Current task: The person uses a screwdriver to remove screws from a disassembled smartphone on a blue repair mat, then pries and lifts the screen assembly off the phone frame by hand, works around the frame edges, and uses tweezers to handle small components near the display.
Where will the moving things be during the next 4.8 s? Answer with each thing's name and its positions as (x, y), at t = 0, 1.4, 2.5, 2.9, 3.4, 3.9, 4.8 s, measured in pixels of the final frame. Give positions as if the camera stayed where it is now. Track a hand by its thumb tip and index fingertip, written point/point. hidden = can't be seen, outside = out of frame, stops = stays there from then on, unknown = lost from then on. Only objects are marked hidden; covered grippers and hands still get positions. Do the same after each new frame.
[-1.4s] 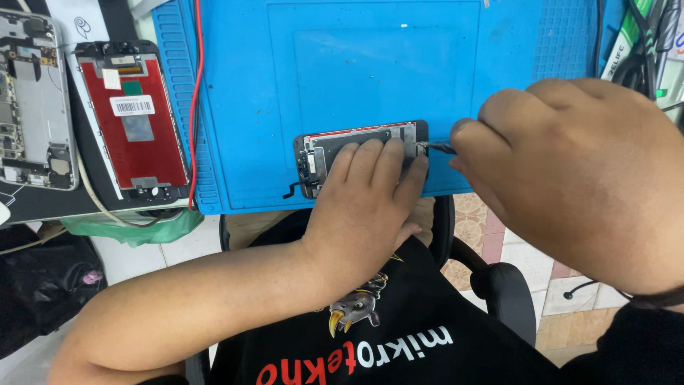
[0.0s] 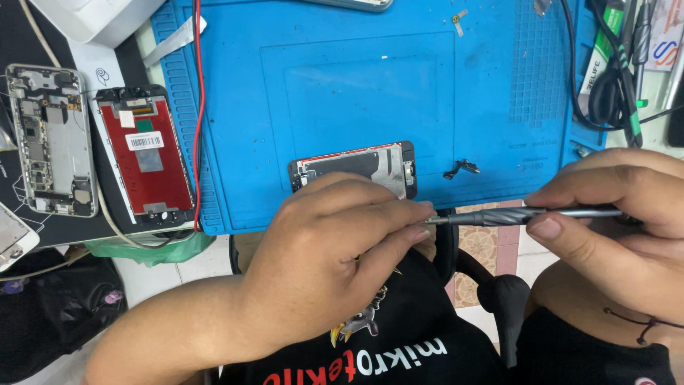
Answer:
gray precision screwdriver: (524, 216) (656, 186) (683, 258) (653, 234) (610, 191) (579, 168) (555, 167)
left hand: (413, 237)/(421, 214) (600, 193)/(610, 176) (668, 297)/(680, 283) (597, 261)/(588, 215) (527, 252)/(519, 185) (530, 255)/(521, 169) (518, 262)/(514, 170)
right hand: (533, 225)/(543, 193) (670, 193)/outside outside outside (618, 208)/(635, 191) (602, 178)/(615, 165) (580, 191)/(597, 163)

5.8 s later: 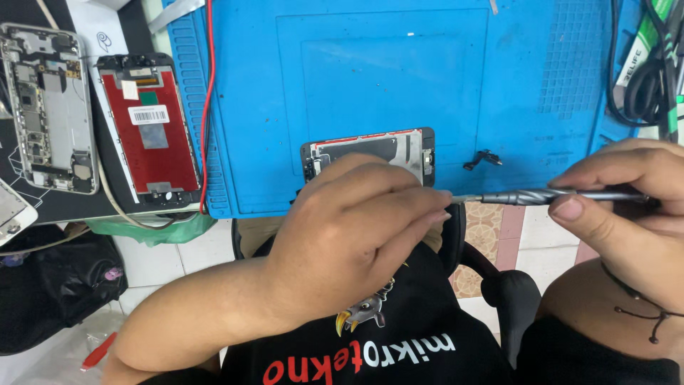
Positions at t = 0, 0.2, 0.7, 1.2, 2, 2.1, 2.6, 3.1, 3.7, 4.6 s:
gray precision screwdriver: (543, 197) (557, 194) (559, 216) (547, 237) (555, 245) (556, 246) (556, 249) (628, 241) (527, 236) (470, 216)
black phone screen assembly with metal backplate: (368, 161) (368, 161) (368, 161) (368, 161) (368, 161) (368, 161) (368, 161) (368, 161) (378, 180) (375, 180)
left hand: (441, 222)/(446, 195) (467, 215)/(474, 190) (495, 234)/(497, 219) (489, 271)/(487, 252) (492, 278)/(494, 259) (491, 276)/(492, 260) (497, 286)/(497, 266) (496, 264)/(497, 233) (452, 203)/(445, 173) (426, 190)/(418, 175)
right hand: (552, 206)/(569, 182) (568, 196)/(581, 183) (569, 221)/(579, 209) (566, 239)/(571, 223) (578, 247)/(581, 231) (578, 249)/(585, 230) (576, 253)/(582, 236) (631, 246)/(643, 230) (543, 259)/(554, 240) (492, 242)/(494, 216)

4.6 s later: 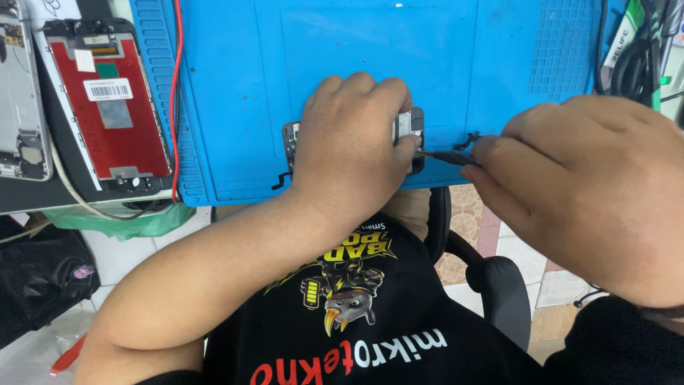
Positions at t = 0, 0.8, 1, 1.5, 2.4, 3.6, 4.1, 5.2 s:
gray precision screwdriver: (457, 158) (437, 152) (433, 151) (413, 149) (478, 122) (528, 119) (483, 153) (483, 153)
black phone screen assembly with metal backplate: (354, 148) (345, 144) (345, 144) (345, 144) (345, 144) (377, 147) (365, 165) (301, 199)
left hand: (409, 138)/(400, 120) (398, 216)/(408, 149) (394, 211)/(403, 145) (379, 208)/(386, 145) (376, 211)/(376, 137) (407, 186)/(425, 120) (390, 192)/(405, 134) (325, 235)/(371, 170)
right hand: (480, 186)/(484, 155) (457, 184)/(481, 155) (463, 179)/(484, 154) (441, 181)/(457, 155) (483, 144)/(503, 121) (531, 142)/(546, 142) (471, 168)/(486, 152) (403, 171)/(436, 151)

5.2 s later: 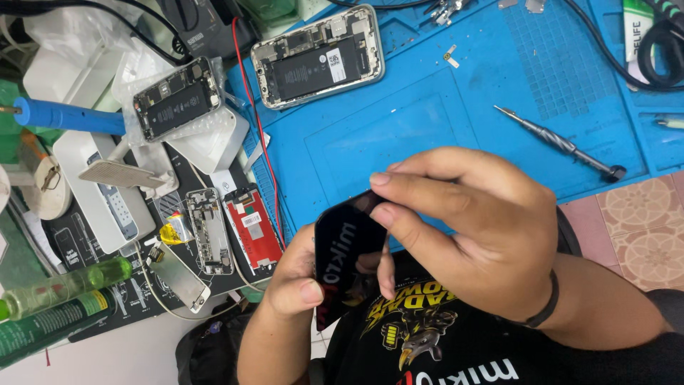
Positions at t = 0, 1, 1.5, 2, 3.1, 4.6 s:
black phone screen assembly with metal backplate: (351, 257) (346, 264) (358, 277) (361, 281) (373, 305) (387, 265)
left hand: (314, 292)/(387, 213) (302, 298)/(383, 234) (312, 312)/(385, 263) (312, 316)/(392, 263) (347, 342)/(411, 269) (357, 267)/(421, 233)
right hand: (375, 207)/(382, 177) (380, 231)/(378, 196) (387, 260)/(379, 238) (387, 270)/(381, 247) (391, 294)/(394, 287) (427, 238)/(418, 217)

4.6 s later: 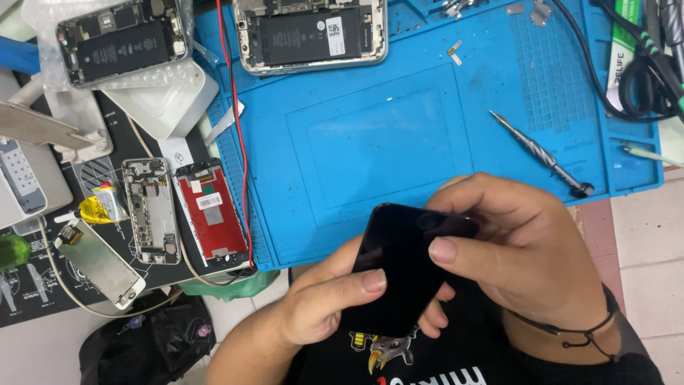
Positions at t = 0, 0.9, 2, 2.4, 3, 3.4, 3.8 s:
black phone screen assembly with metal backplate: (404, 272) (395, 251) (397, 261) (396, 261) (377, 253) (383, 254) (387, 252)
left hand: (376, 273)/(432, 238) (364, 245)/(419, 219) (371, 266)/(421, 239) (367, 273)/(417, 245) (383, 315)/(387, 229) (374, 294)/(394, 238) (388, 265)/(394, 248)
right hand: (444, 245)/(433, 222) (418, 219)/(419, 185) (434, 232)/(426, 210) (433, 241)/(433, 211) (460, 243)/(465, 176) (493, 298)/(483, 230) (453, 300)/(475, 248)

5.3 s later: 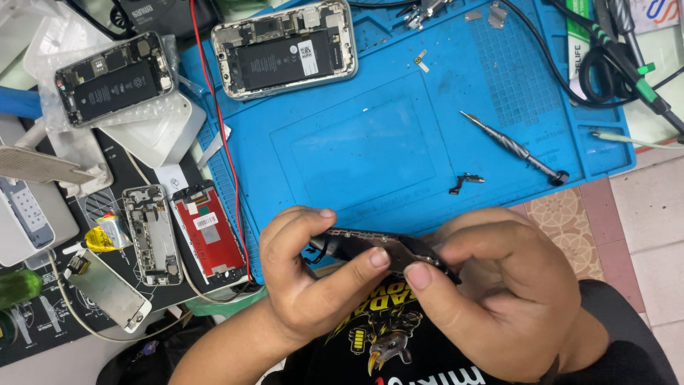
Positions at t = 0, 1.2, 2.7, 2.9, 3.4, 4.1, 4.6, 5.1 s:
black phone screen assembly with metal backplate: (379, 251) (396, 257) (409, 294) (411, 294) (409, 292) (411, 290) (412, 296) (409, 307)
left hand: (387, 257)/(381, 251) (393, 277)/(388, 220) (401, 288)/(404, 219) (402, 288)/(408, 220) (404, 291)/(405, 213) (403, 292)/(400, 214) (404, 298)/(404, 220) (404, 307)/(408, 245)
right hand: (422, 274)/(447, 249) (436, 231)/(460, 195) (427, 309)/(451, 231) (427, 309)/(452, 230) (426, 318)/(448, 240) (423, 325)/(445, 251) (429, 328)/(445, 254) (436, 312)/(454, 240)

